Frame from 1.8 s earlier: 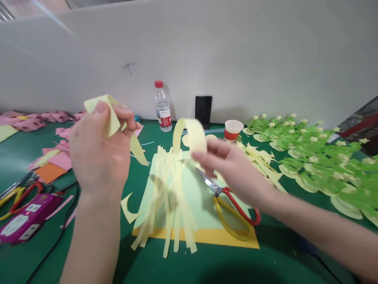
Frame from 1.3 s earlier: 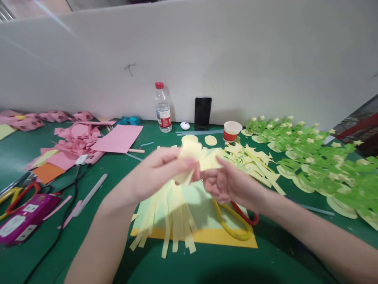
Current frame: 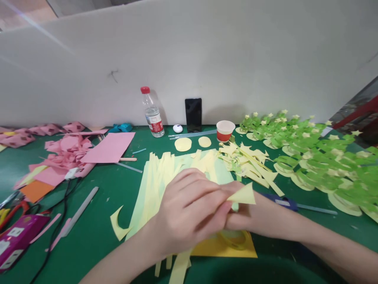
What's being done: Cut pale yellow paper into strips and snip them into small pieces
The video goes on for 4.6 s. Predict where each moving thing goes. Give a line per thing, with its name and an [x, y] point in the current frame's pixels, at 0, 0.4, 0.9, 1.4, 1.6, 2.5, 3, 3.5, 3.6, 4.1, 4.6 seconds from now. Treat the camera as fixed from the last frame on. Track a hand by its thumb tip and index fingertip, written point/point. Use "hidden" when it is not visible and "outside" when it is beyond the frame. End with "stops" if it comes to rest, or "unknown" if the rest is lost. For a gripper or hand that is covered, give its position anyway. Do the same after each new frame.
long pale yellow paper strip: [241, 196] [220, 222] [230, 196] [229, 193] [230, 193] [229, 195] [228, 196] [196, 232] [196, 232] [197, 235] [195, 237]
left hand: [226, 199]/[233, 200] [234, 197]/[244, 193] [238, 201]/[243, 197] [233, 197]/[235, 215] [235, 198]/[239, 218] [236, 198]/[223, 218] [239, 206]/[226, 221] [237, 205]/[233, 214] [238, 206]/[233, 214] [239, 210]/[237, 220] [238, 211]/[234, 223]
right hand: [217, 218]/[220, 218] [234, 187]/[236, 201] [237, 186]/[236, 197] [231, 193]/[238, 205] [229, 200]/[237, 212] [231, 199]/[234, 217] [233, 197]/[237, 211] [234, 192]/[236, 204] [235, 194]/[238, 206] [225, 203]/[231, 212] [238, 184]/[243, 192]

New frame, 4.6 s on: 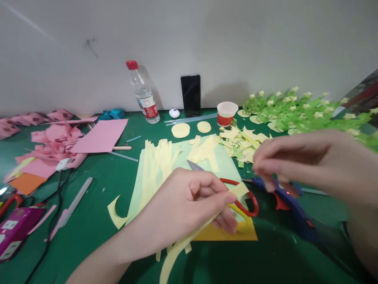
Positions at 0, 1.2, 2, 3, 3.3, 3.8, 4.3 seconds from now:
long pale yellow paper strip: [194, 235] [223, 223] [219, 202] [234, 206] [221, 189] [228, 199] [217, 212]
left hand: [244, 204]/[240, 218] [237, 208]/[234, 243] [249, 223]/[243, 223] [245, 216]/[245, 228] [232, 203]/[226, 211] [243, 211]/[237, 220] [238, 211]/[237, 233]
right hand: [245, 172]/[250, 181] [233, 206]/[233, 224] [246, 191]/[243, 205] [241, 194]/[260, 219] [269, 180]/[289, 203] [235, 196]/[251, 220] [242, 200]/[262, 226]

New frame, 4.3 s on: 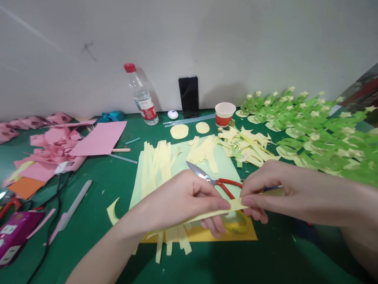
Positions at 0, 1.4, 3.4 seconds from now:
long pale yellow paper strip: [216, 212] [229, 203] [232, 194]
left hand: [235, 211]/[235, 233] [228, 213]/[223, 228] [225, 190]/[231, 201]

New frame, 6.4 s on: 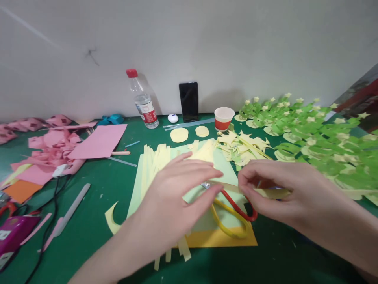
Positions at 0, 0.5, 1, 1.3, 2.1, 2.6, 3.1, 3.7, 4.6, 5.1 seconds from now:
long pale yellow paper strip: [263, 192] [260, 192] [266, 183] [254, 190] [233, 185] [232, 199] [232, 198] [229, 188] [223, 195] [207, 187]
left hand: [218, 181]/[221, 179] [213, 181]/[216, 193] [180, 150]/[181, 155] [224, 187]/[223, 196] [211, 180]/[209, 169] [225, 195]/[225, 210] [232, 197]/[232, 204] [210, 186]/[218, 197] [213, 194]/[219, 208] [188, 186]/[193, 194]
right hand: [243, 185]/[246, 198] [241, 186]/[243, 201] [246, 176]/[250, 189] [235, 184]/[236, 197] [245, 186]/[251, 198] [239, 193]/[237, 207] [240, 194]/[240, 209] [244, 185]/[243, 197] [249, 194]/[250, 207] [276, 185]/[283, 199]

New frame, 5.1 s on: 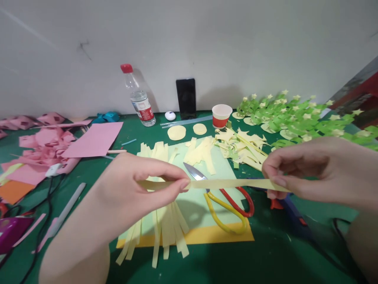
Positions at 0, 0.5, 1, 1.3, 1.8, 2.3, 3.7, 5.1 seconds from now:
long pale yellow paper strip: [204, 184] [195, 172] [205, 199] [208, 204] [200, 180] [204, 174] [218, 178] [220, 174]
left hand: [185, 183]/[190, 192] [177, 171]/[181, 180] [217, 191]/[218, 210] [214, 192]/[215, 212] [185, 177]/[189, 187] [192, 177]/[195, 185] [201, 176]/[204, 185] [201, 170]/[200, 181]
right hand: [273, 181]/[280, 195] [282, 151]/[280, 154] [234, 186]/[230, 202] [237, 194]/[232, 205] [269, 179]/[276, 196] [284, 150]/[272, 137] unknown

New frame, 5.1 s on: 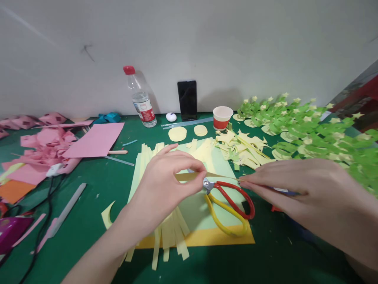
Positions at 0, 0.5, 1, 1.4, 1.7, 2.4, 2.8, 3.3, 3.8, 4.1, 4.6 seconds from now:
long pale yellow paper strip: [221, 176] [228, 185] [231, 190] [231, 190] [230, 186] [227, 190] [210, 165] [226, 188] [224, 189] [221, 184] [222, 174]
left hand: [202, 171]/[201, 182] [226, 184]/[224, 192] [223, 183]/[223, 197] [222, 189]/[222, 197] [220, 185]/[220, 194] [220, 186]/[220, 200] [180, 166]/[178, 176] [222, 188]/[226, 195] [217, 186]/[220, 195] [212, 181]/[214, 194] [191, 166]/[189, 177]
right hand: [253, 175]/[257, 206] [235, 183]/[236, 204] [238, 186]/[239, 209] [244, 176]/[247, 214] [251, 175]/[251, 210] [249, 185]/[243, 198] [281, 159]/[285, 169] [236, 182]/[232, 199] [232, 184]/[230, 196] [236, 179]/[230, 195] [254, 170]/[253, 186]

